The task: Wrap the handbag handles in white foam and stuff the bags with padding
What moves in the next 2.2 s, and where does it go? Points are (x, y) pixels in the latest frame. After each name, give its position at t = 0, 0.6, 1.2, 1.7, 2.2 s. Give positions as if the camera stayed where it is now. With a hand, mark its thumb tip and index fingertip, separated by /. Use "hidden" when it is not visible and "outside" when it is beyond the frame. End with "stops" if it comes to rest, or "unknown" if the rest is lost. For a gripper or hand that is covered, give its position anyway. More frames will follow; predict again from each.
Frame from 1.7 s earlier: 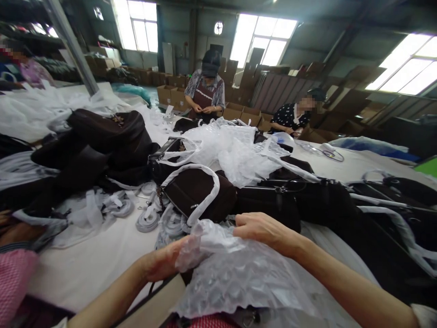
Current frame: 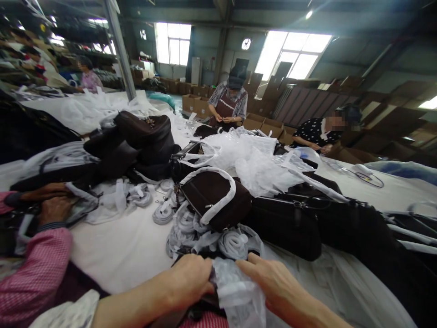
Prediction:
clear air-cushion padding sheet: (238, 293) (232, 302) (227, 300) (234, 293) (242, 284)
black handbag with white-wrapped handle: (205, 305) (218, 285) (213, 286) (218, 289) (216, 283)
left hand: (210, 286)/(209, 284) outside (192, 308)/(197, 298) (210, 287)/(227, 290) (205, 280)/(229, 272)

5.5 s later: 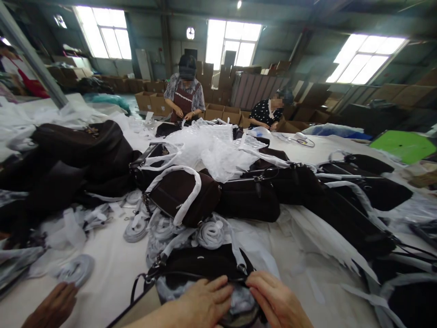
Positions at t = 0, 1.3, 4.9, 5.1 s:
clear air-cushion padding sheet: (236, 301) (198, 289) (189, 276) hidden
black handbag with white-wrapped handle: (203, 284) (207, 268) (199, 265) (197, 268)
left hand: outside/(242, 309) (164, 246)/(165, 239) outside/(124, 320) outside/(169, 306)
right hand: (256, 288)/(249, 292) (261, 258)/(260, 252) unknown

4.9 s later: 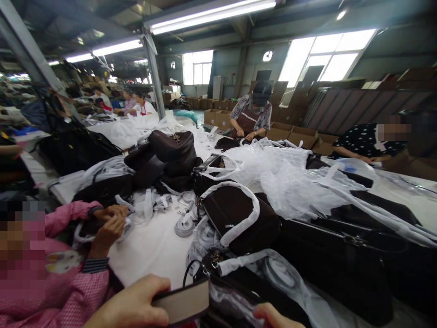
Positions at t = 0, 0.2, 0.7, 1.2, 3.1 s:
black handbag with white-wrapped handle: (246, 299) (256, 304) (242, 300) (271, 320) outside
left hand: (161, 317)/(172, 300) outside/(220, 323) (186, 290)/(189, 280) (227, 314)/(237, 315) (226, 267)/(234, 263)

